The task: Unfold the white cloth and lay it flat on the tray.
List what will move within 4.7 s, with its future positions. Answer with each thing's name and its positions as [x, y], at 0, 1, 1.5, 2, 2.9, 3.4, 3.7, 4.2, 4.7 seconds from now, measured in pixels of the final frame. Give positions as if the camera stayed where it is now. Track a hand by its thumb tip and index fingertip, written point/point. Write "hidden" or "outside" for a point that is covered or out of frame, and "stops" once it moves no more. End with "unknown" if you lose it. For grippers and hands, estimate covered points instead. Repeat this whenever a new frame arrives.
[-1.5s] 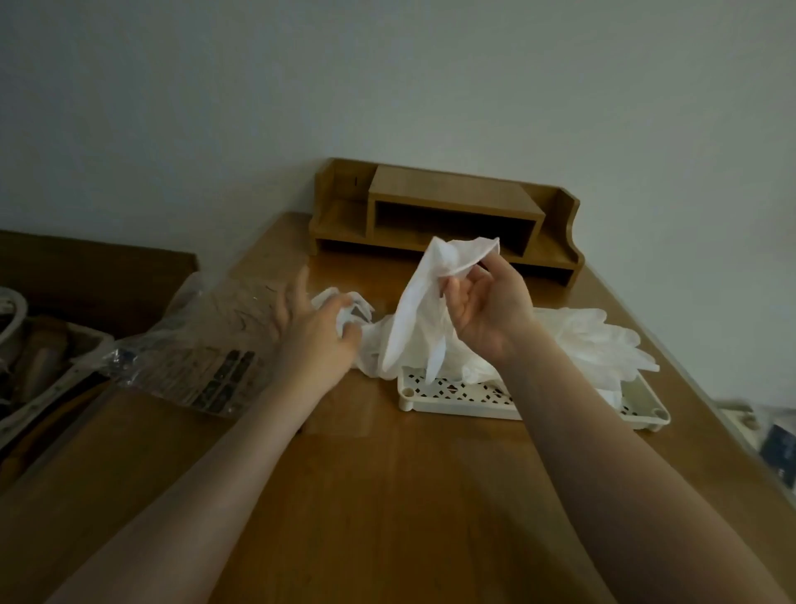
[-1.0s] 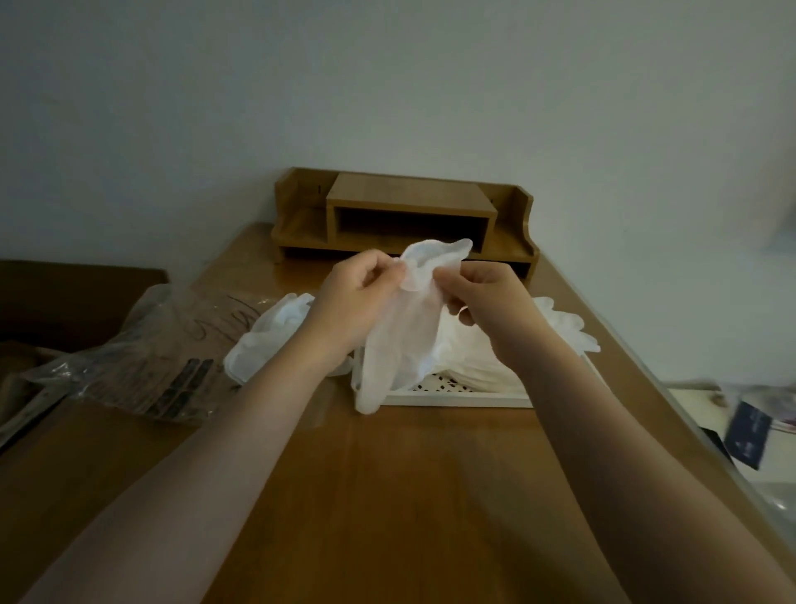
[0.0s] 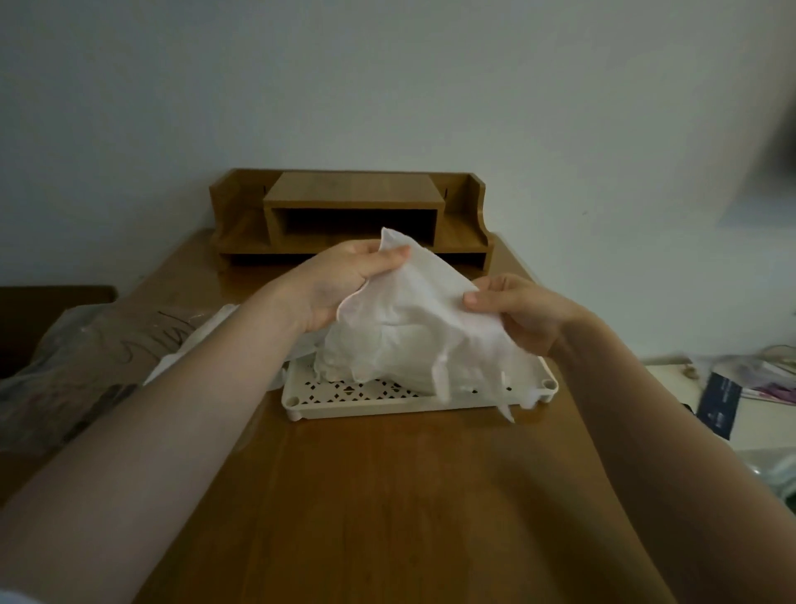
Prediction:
white disposable glove: [435, 318] [428, 322] [419, 334] [406, 330] [369, 321] [369, 321] [369, 321] hidden hidden
white disposable glove: [261, 354] [261, 354] [261, 354] [261, 354] [261, 375] [245, 375] [270, 331] [354, 337] [382, 336]
left hand: [410, 253]/[420, 262] [374, 297]/[344, 267] [402, 339]/[399, 316] [389, 366]/[384, 306] [308, 346]/[297, 329] [295, 344]/[291, 348] [287, 323]/[291, 314] [326, 295]/[335, 304] [382, 274]/[397, 282]
right hand: [458, 302]/[434, 321] [464, 298]/[472, 281] [439, 335]/[428, 337] [393, 342]/[402, 300] [296, 339]/[302, 324] [288, 334]/[285, 332] [346, 262]/[332, 272] [451, 282]/[432, 280] [399, 322]/[398, 334]

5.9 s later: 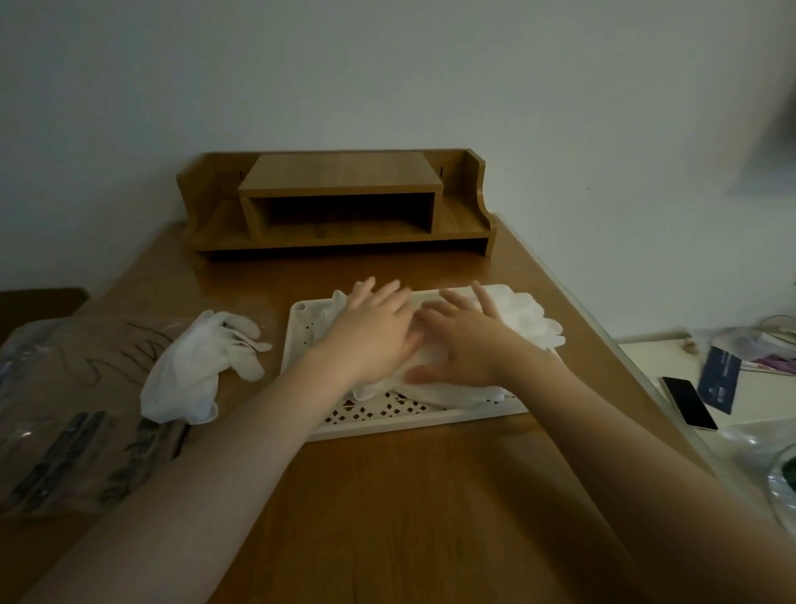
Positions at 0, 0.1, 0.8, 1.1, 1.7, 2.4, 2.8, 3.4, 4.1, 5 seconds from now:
white disposable glove: [199, 361] [199, 361] [199, 361] [199, 361] [215, 369] [207, 363] [197, 351] [133, 317] [302, 382] [461, 313]
white disposable glove: hidden hidden hidden hidden [229, 402] [262, 386] [244, 378] [277, 409] stops
left hand: [426, 326]/[421, 290] [423, 356]/[395, 306] [398, 353]/[384, 302] [293, 317]/[305, 290] [241, 311]/[246, 315] [228, 277]/[213, 247] [260, 317]/[257, 313] [200, 243]/[217, 251] [369, 320]/[364, 277] [404, 301]/[414, 293]
right hand: [401, 369]/[408, 306] [414, 378]/[429, 305] [431, 386]/[452, 300] [326, 343]/[342, 314] [271, 331]/[266, 314] [254, 318]/[258, 330] [283, 306]/[278, 296] [251, 305]/[265, 280] [361, 271]/[354, 298] [500, 289]/[486, 303]

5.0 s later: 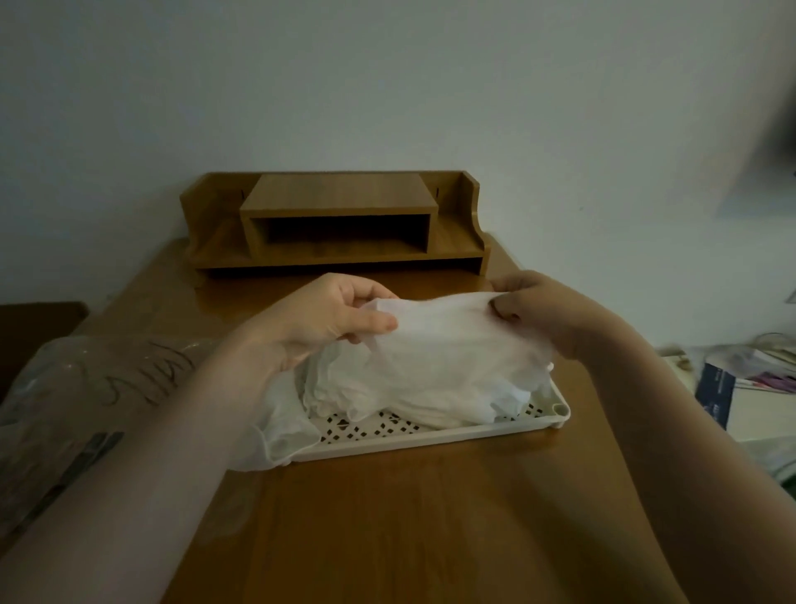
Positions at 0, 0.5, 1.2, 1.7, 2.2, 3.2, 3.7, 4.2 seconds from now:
white disposable glove: [448, 342] [431, 264] [411, 366] [407, 361] [414, 366] stops
white disposable glove: [276, 430] [276, 430] [276, 430] [276, 430] [276, 430] [274, 367] [315, 341] [355, 383]
left hand: [398, 323]/[408, 316] [387, 252]/[391, 248] [374, 374]/[401, 345] [418, 370]/[407, 340] [385, 369]/[370, 306] [281, 308]/[289, 315] [286, 269]/[297, 269] [323, 301]/[346, 343]
right hand: [491, 311]/[478, 325] [459, 251]/[463, 263] [445, 391]/[456, 395] [398, 384]/[415, 331] [395, 359]/[424, 299] [293, 355]/[284, 333] [301, 280]/[302, 298] [331, 317]/[332, 336]

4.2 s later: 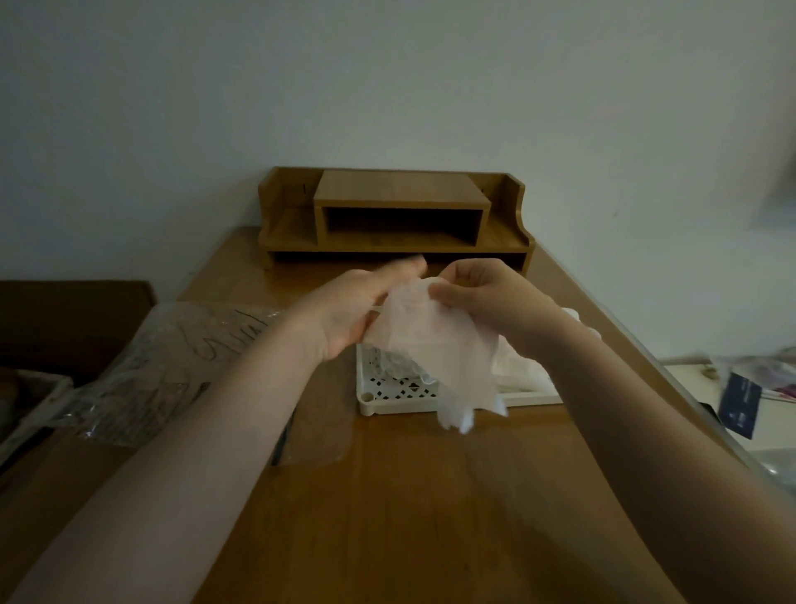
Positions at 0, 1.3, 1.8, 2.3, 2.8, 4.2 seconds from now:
white disposable glove: [442, 342] [530, 264] [506, 296] [481, 333] [465, 332] [472, 343]
left hand: [429, 266]/[434, 309] [460, 229]/[453, 205] [441, 287]/[446, 294] [411, 339]/[416, 350] [422, 314]/[427, 315] [471, 381]/[424, 307]
right hand: [426, 284]/[426, 301] [548, 249]/[543, 251] [560, 297]/[538, 270] [550, 325]/[523, 322] [445, 344]/[474, 307] [492, 387]/[494, 303]

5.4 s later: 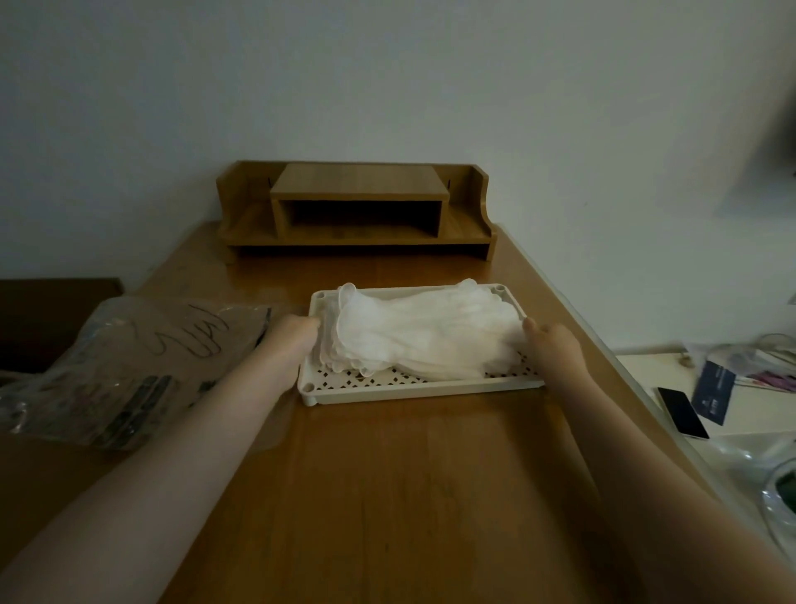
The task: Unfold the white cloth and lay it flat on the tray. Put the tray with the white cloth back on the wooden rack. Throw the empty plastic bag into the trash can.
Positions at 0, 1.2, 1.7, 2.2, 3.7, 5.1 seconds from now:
white disposable glove: [423, 324] [354, 164] [358, 155] [353, 153] [353, 153] hidden
white perforated plastic tray: [423, 351] [353, 186] [357, 177] [354, 173] [354, 173] hidden
clear printed plastic bag: [143, 371] [143, 371] [143, 371] [143, 371] [424, 277] [643, 448]
left hand: [319, 320]/[327, 341] [259, 174]/[264, 181] [274, 173]/[280, 178] [287, 262]/[281, 272] [358, 280]/[369, 227] [687, 409]/[682, 402]
right hand: [529, 321]/[528, 350] [445, 174]/[452, 170] [443, 168]/[444, 163] [435, 208]/[452, 196] [425, 268]/[427, 203] [648, 449]/[646, 443]

